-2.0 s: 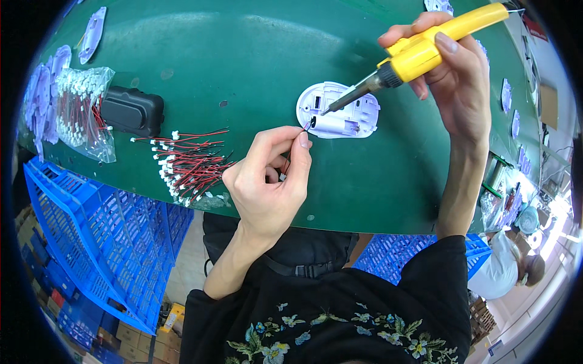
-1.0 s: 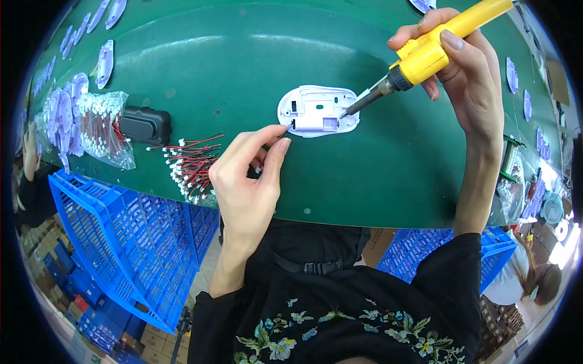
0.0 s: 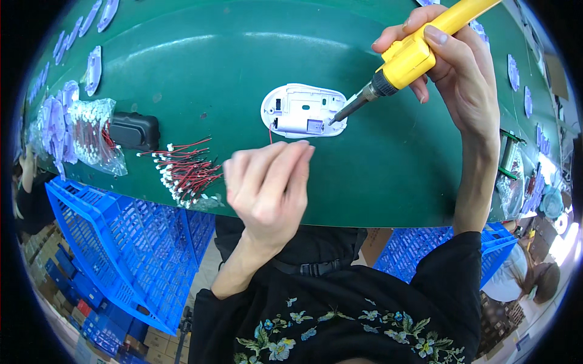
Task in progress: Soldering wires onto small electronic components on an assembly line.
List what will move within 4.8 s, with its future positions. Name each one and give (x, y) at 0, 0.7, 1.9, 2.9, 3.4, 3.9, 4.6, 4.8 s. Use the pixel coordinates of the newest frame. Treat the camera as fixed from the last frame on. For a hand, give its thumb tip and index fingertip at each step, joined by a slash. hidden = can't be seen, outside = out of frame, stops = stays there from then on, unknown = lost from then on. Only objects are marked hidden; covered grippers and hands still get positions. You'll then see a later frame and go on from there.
yellow soldering iron: (409, 62) (399, 63) (396, 64) (414, 48) (458, 28) (470, 17) (464, 35) (474, 48)
white plastic mouse shell: hidden hidden hidden hidden outside outside (254, 1) (288, 98)
red and black connector wire: (271, 137) (279, 139) (277, 137) (275, 137) (294, 147) hidden hidden hidden
left hand: (293, 151)/(294, 145) (308, 149)/(306, 137) (307, 149)/(307, 138) (307, 151)/(307, 139) (272, 140)/(283, 119) (79, 237)/(70, 238) (242, 22)/(242, 5) (265, 124)/(279, 103)
right hand: (418, 26)/(397, 22) (412, 29)/(385, 29) (408, 29)/(381, 28) (444, 39)/(403, 14) (488, 19)/outside (496, 20)/outside (494, 26)/(461, 5) (504, 38)/(466, 15)

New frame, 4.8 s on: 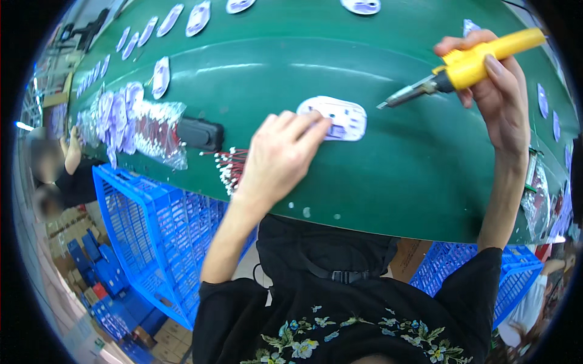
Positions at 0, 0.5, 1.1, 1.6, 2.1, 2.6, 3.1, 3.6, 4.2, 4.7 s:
yellow soldering iron: (467, 67) (402, 51) (375, 64) (355, 75) (355, 71) (355, 69) (357, 64) (356, 63) stops
red and black connector wire: hidden hidden (273, 150) (285, 148) (288, 155) (301, 163) stops
left hand: (314, 139)/(325, 123) (237, 155)/(234, 145) (266, 152)/(263, 147) (275, 151)/(272, 144) (282, 161)/(276, 155) (294, 168)/(289, 164) (295, 169)/(289, 164) (297, 170)/(290, 163) stops
right hand: (489, 52)/(459, 40) (426, 30)/(396, 23) (385, 37)/(369, 41) (359, 54)/(345, 58) (357, 49)/(346, 56) (356, 45)/(345, 54) (356, 38)/(351, 52) (350, 39)/(349, 46) (342, 38)/(352, 52) (344, 35)/(356, 48)

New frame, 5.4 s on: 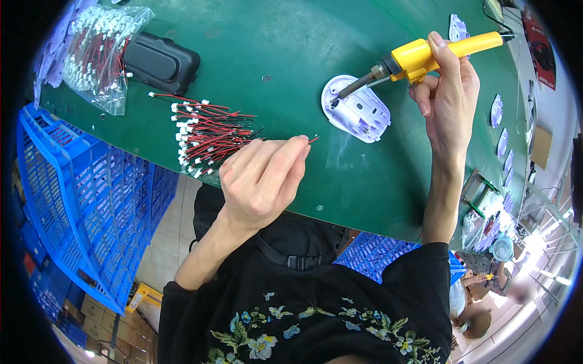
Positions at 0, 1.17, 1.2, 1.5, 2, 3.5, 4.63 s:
yellow soldering iron: (413, 58) (428, 80) (428, 81) (422, 82) (421, 83) (465, 103) (438, 108)
red and black connector wire: (312, 140) (323, 105) (323, 105) (321, 106) (323, 107) (309, 99) (308, 120)
left hand: (298, 145)/(299, 135) (309, 120)/(309, 112) (308, 120)/(309, 111) (305, 121)/(311, 108) (310, 124)/(311, 112) (299, 109)/(299, 99) (326, 144)/(337, 136)
right hand: (436, 37)/(418, 46) (459, 67)/(432, 48) (457, 67)/(431, 48) (450, 66)/(422, 47) (452, 66)/(424, 49) (498, 102)/(475, 73) (460, 95)/(437, 76)

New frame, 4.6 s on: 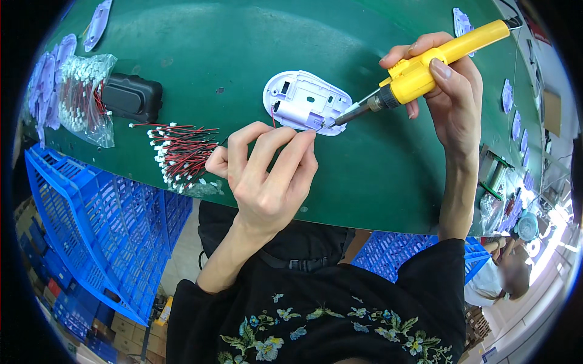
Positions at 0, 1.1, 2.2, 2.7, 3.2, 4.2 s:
yellow soldering iron: (413, 80) (404, 71) (411, 76) (411, 78) (424, 75) (511, 62)
red and black connector wire: (274, 122) (274, 122) (276, 123) (276, 123) (280, 121) (309, 139)
left hand: (300, 143)/(305, 133) (301, 144)/(306, 135) (303, 145)/(309, 132) (303, 147)/(309, 133) (306, 146)/(312, 133) (346, 168)/(347, 142)
right hand: (433, 58)/(405, 43) (424, 44)/(398, 40) (431, 52)/(404, 43) (432, 52)/(406, 45) (443, 54)/(413, 41) (542, 73)/(513, 44)

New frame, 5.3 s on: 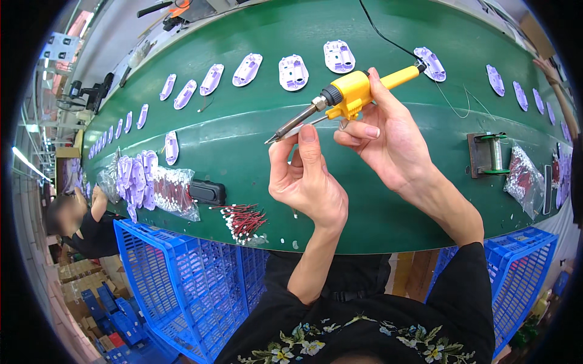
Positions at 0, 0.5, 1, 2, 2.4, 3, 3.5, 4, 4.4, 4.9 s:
yellow soldering iron: (352, 91) (352, 93) (356, 97) (462, 35) (468, 33) (455, 34) (370, 76) (361, 80) (355, 93) (320, 144)
white plastic mouse shell: (292, 73) (292, 73) (292, 73) (292, 73) (292, 73) (325, 160) (315, 187) stops
red and black connector wire: hidden hidden hidden hidden hidden hidden hidden (256, 216) (256, 201) (295, 202)
left hand: (302, 128)/(298, 121) (299, 133)/(292, 126) (301, 146)/(284, 135) (139, 268)/(134, 268) (207, 149)/(198, 145) (320, 178)/(321, 165) (262, 230)/(258, 218) (252, 220)/(249, 215) (250, 199)/(251, 196) (292, 211)/(289, 204)
right hand: (377, 69)/(352, 85) (379, 70)/(354, 86) (383, 71)/(338, 89) (494, 29)/(455, 14) (500, 31)/(462, 8) (489, 35)/(452, 12) (397, 66)/(357, 50) (378, 68)/(349, 55) (379, 78)/(344, 70) (321, 130)/(315, 125)

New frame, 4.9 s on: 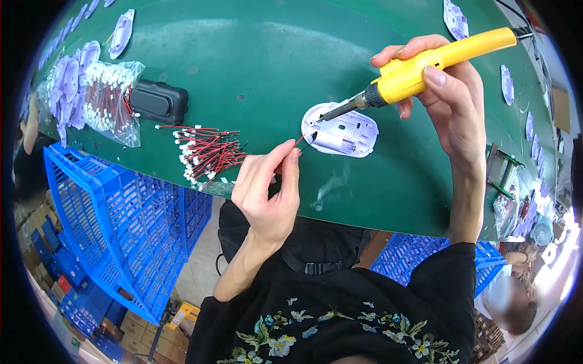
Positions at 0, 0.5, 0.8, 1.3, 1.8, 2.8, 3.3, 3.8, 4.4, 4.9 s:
yellow soldering iron: (402, 79) (392, 92) (388, 91) (392, 89) (413, 82) (449, 90) (427, 106) (422, 105) (424, 105) (429, 102)
red and black connector wire: (299, 141) (307, 144) (308, 144) (308, 144) (310, 143) (297, 144) (305, 149) (308, 149) stops
left hand: (290, 153)/(288, 141) (299, 158)/(296, 146) (300, 157)/(298, 145) (300, 157)/(299, 144) (300, 157)/(299, 144) (291, 156)/(292, 150) (331, 166)/(332, 156) (333, 167)/(336, 159) stops
right hand: (428, 66)/(396, 48) (408, 74)/(384, 63) (410, 70)/(380, 62) (414, 66)/(382, 60) (434, 62)/(398, 52) (483, 73)/(440, 48) (456, 83)/(422, 70) (443, 88)/(413, 77) (448, 81)/(416, 77) (454, 90)/(422, 73)

